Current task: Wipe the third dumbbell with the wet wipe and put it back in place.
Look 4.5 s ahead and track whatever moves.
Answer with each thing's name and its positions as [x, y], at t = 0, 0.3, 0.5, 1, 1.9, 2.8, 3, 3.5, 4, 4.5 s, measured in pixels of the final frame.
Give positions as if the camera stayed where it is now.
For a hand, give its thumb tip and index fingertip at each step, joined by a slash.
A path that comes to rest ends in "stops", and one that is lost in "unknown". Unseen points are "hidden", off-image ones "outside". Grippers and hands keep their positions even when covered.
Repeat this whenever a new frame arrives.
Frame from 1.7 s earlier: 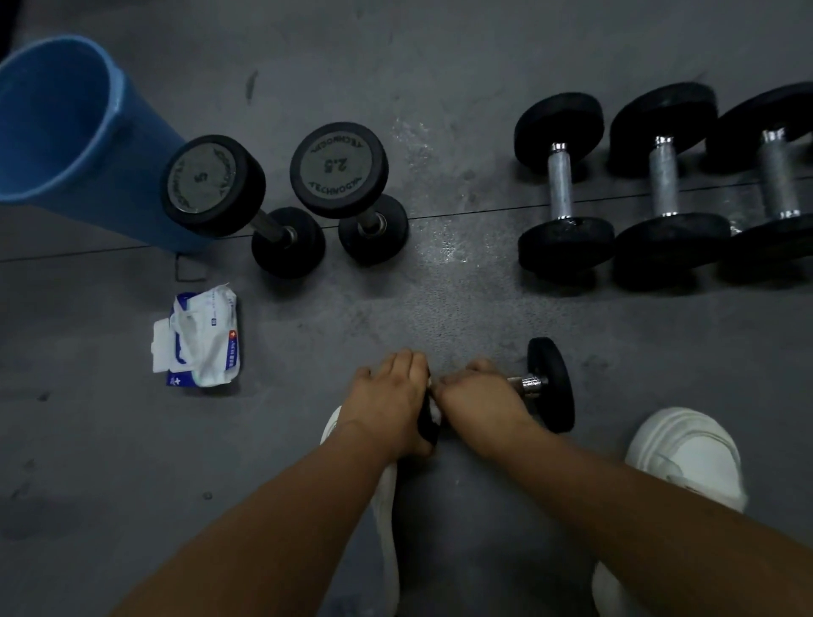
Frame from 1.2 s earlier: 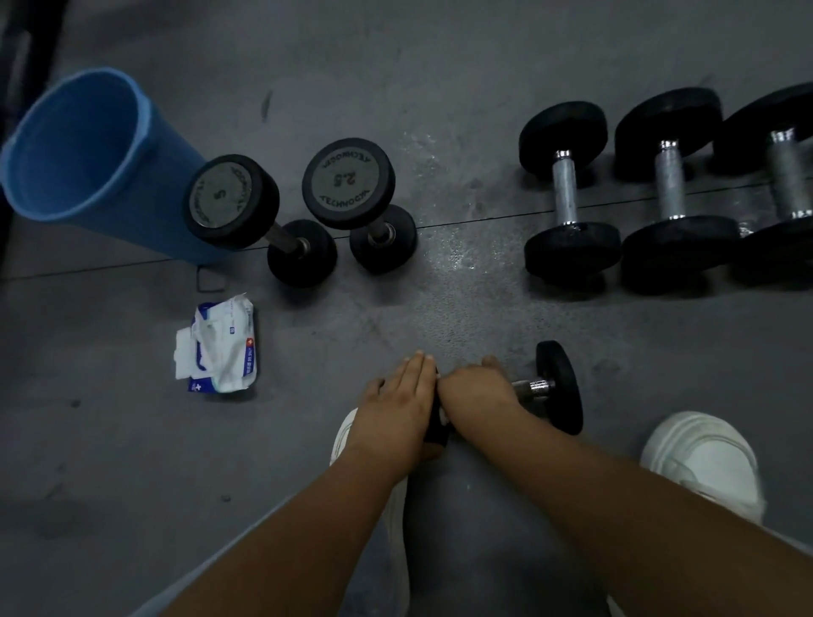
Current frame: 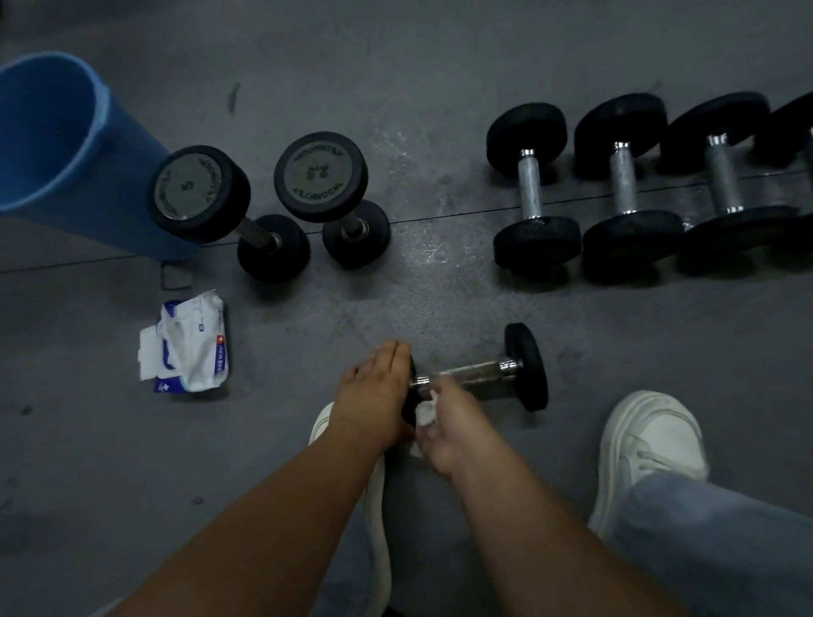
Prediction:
white wet wipe: [426, 417] [431, 395] [430, 385] [426, 368] [513, 394] [505, 376] [501, 363] [503, 370] stops
left hand: [415, 422]/[405, 335] [417, 418]/[405, 334] [424, 410]/[406, 335] [417, 392]/[408, 333] [421, 431]/[410, 345] stops
right hand: [433, 382]/[426, 391] [408, 377]/[399, 383] [412, 376]/[417, 375] [422, 393]/[412, 373] [518, 401]/[496, 395] [495, 362]/[486, 371] [496, 348]/[486, 359] [498, 367]/[495, 364] [496, 361]/[492, 368] [497, 356]/[482, 363]

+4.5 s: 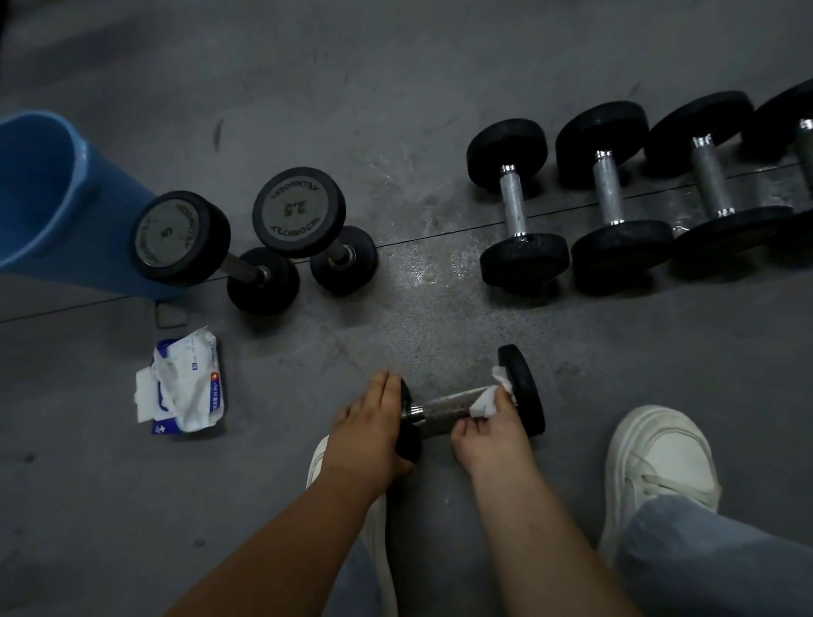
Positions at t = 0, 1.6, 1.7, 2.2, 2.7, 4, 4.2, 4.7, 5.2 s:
small black dumbbell with chrome handle: [459, 405] [460, 402] [459, 402] [459, 403] [459, 403] [456, 385] [452, 381] [455, 389] [459, 394]
white wet wipe: [492, 394] [487, 385] [489, 387] [488, 386] [496, 403] [487, 376] [481, 366] [484, 372] [491, 393]
left hand: [413, 458]/[395, 366] [414, 460]/[397, 367] [414, 458]/[396, 366] [413, 458]/[396, 366] [415, 458]/[396, 365] [425, 373]/[408, 358] [400, 350]/[402, 348] [424, 385]/[405, 381] [412, 386]/[413, 373]
right hand: [490, 379]/[477, 384] [491, 369]/[476, 381] [497, 374]/[487, 387] [489, 365]/[476, 381] [493, 386]/[489, 392] [483, 359]/[477, 374] [484, 353]/[473, 364] [485, 355]/[468, 360] [488, 376]/[483, 386]

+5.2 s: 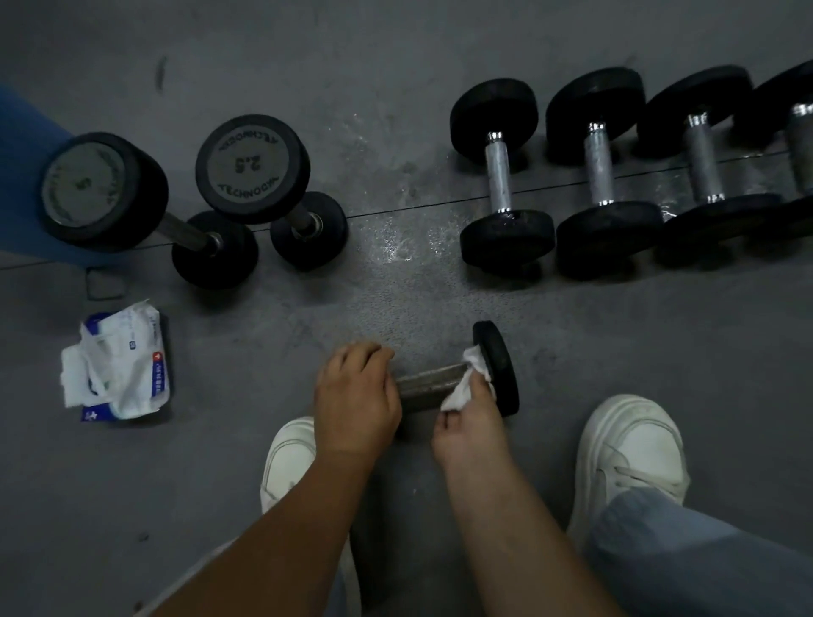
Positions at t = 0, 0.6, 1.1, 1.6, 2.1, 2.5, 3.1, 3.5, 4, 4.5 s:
small black dumbbell with chrome handle: [432, 380] [432, 382] [429, 377] [427, 376] [427, 373] [427, 355] [423, 349] [429, 381] [424, 353] [417, 321]
white wet wipe: [466, 379] [466, 382] [462, 361] [462, 349] [462, 368] [457, 332] [454, 333] [461, 360] [458, 352] [449, 320]
left hand: [382, 371]/[383, 356] [381, 378]/[387, 363] [382, 376]/[388, 365] [381, 370]/[388, 363] [380, 366]/[385, 358] [384, 327]/[387, 316] [386, 338]/[370, 321] [402, 401]/[371, 364] [394, 343]/[363, 304] [379, 293]/[353, 260]
right hand: [464, 361]/[458, 371] [464, 367]/[463, 373] [464, 347]/[455, 357] [451, 332]/[437, 352] [461, 352]/[450, 358] [452, 319]/[440, 330] [457, 323]/[443, 333] [467, 351]/[454, 359] [452, 328]/[445, 337] [457, 305]/[441, 316]

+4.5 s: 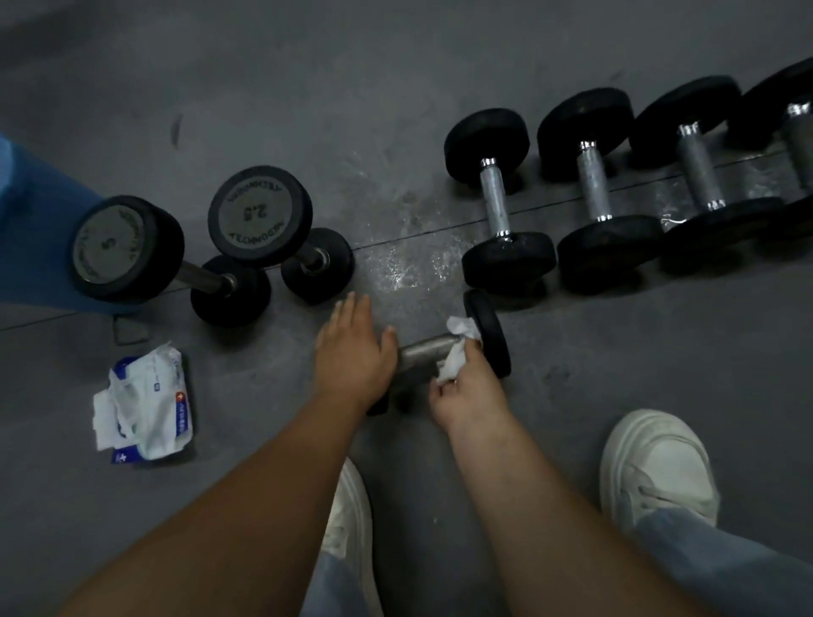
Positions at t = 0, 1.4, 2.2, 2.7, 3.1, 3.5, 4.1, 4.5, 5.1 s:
small black dumbbell with chrome handle: [426, 351] [438, 397] [430, 371] [436, 400] [441, 368] [438, 366] [426, 370] [421, 393] [442, 466]
white wet wipe: [457, 347] [471, 376] [466, 355] [476, 386] [467, 372] [418, 345] [427, 338] [433, 354] [427, 446]
left hand: [386, 327]/[360, 295] [407, 412]/[379, 356] [399, 422]/[380, 322] [395, 480]/[387, 375] [387, 425]/[392, 323] [408, 416]/[381, 314] [389, 412]/[380, 313] [386, 449]/[371, 350] [390, 525]/[381, 410]
right hand: [463, 333]/[450, 344] [478, 365]/[463, 380] [469, 344]/[454, 349] [477, 372]/[466, 382] [474, 363]/[467, 368] [432, 365]/[425, 329] [420, 395]/[414, 346] [437, 405]/[431, 362] [428, 468]/[432, 471]

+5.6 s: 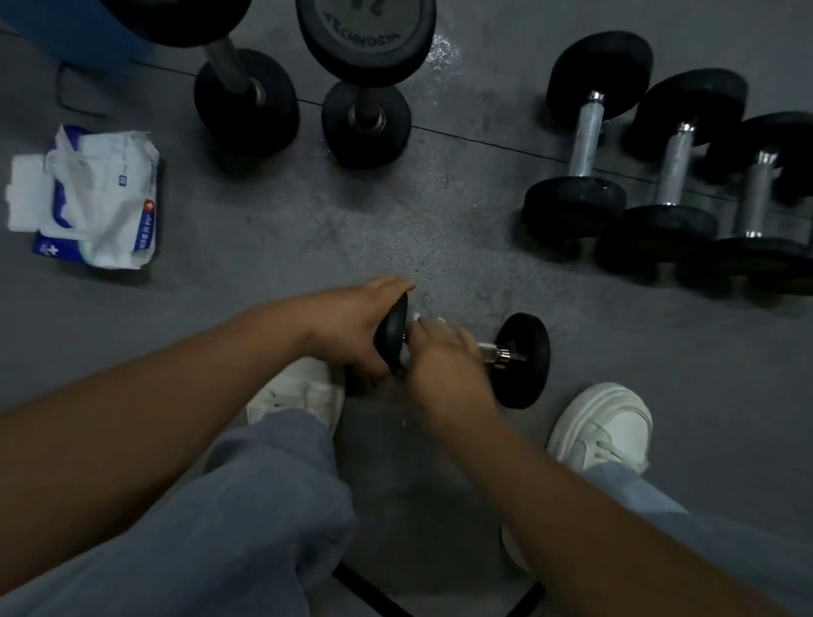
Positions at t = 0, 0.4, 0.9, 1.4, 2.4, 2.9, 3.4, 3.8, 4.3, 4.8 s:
small black dumbbell with chrome handle: [459, 349] [470, 289] [475, 250] [475, 253] [456, 361] [452, 367] [463, 313] [473, 266] [462, 317] [448, 397]
white wet wipe: [424, 326] [481, 273] [470, 228] [459, 240] [437, 350] [426, 360] [471, 284] [435, 228] [422, 279] [421, 379]
left hand: [389, 378]/[416, 275] [401, 341]/[420, 226] [418, 280]/[425, 175] [415, 279]/[419, 179] [391, 388]/[416, 286] [386, 398]/[397, 295] [404, 351]/[418, 251] [415, 291]/[425, 193] [410, 348]/[418, 258] [381, 437]/[415, 331]
right hand: [414, 351]/[411, 325] [467, 290]/[475, 256] [485, 232]/[491, 220] [447, 280]/[460, 229] [430, 371]/[441, 340] [435, 368]/[422, 357] [457, 299]/[457, 292] [436, 273]/[431, 250] [436, 314]/[425, 288] [433, 397]/[420, 352]

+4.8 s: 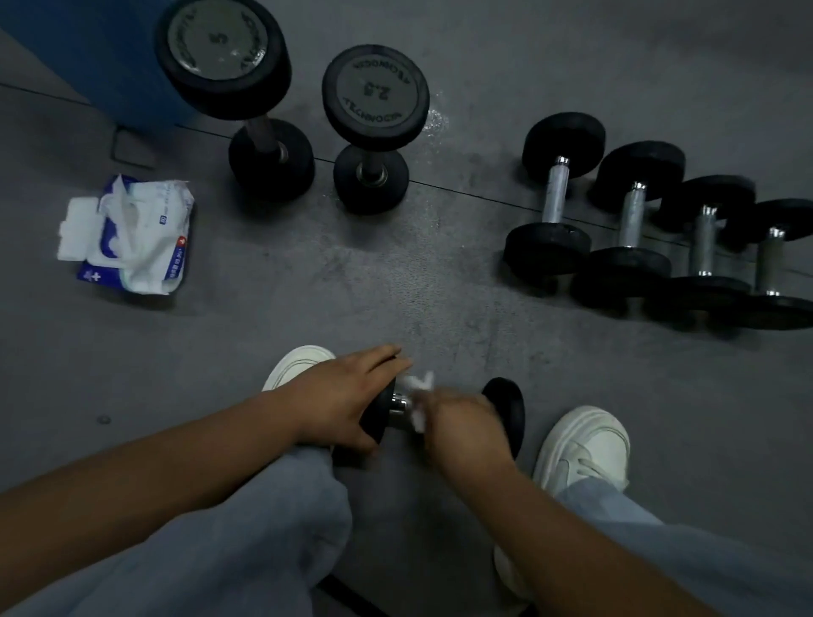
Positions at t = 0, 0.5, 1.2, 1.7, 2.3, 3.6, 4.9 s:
small black dumbbell with chrome handle: [441, 411] [453, 340] [467, 275] [460, 301] [444, 367] [458, 304] [443, 367]
white wet wipe: [417, 396] [417, 310] [444, 249] [441, 278] [471, 345] [458, 286] [435, 348]
left hand: [379, 448]/[412, 351] [396, 369]/[416, 280] [407, 299]/[431, 216] [395, 341]/[421, 256] [384, 406]/[419, 308] [422, 331]/[417, 255] [393, 400]/[411, 298]
right hand: [427, 412]/[416, 371] [428, 335]/[420, 322] [441, 303]/[443, 258] [434, 338]/[442, 290] [433, 400]/[445, 353] [436, 322]/[450, 282] [424, 389]/[433, 338]

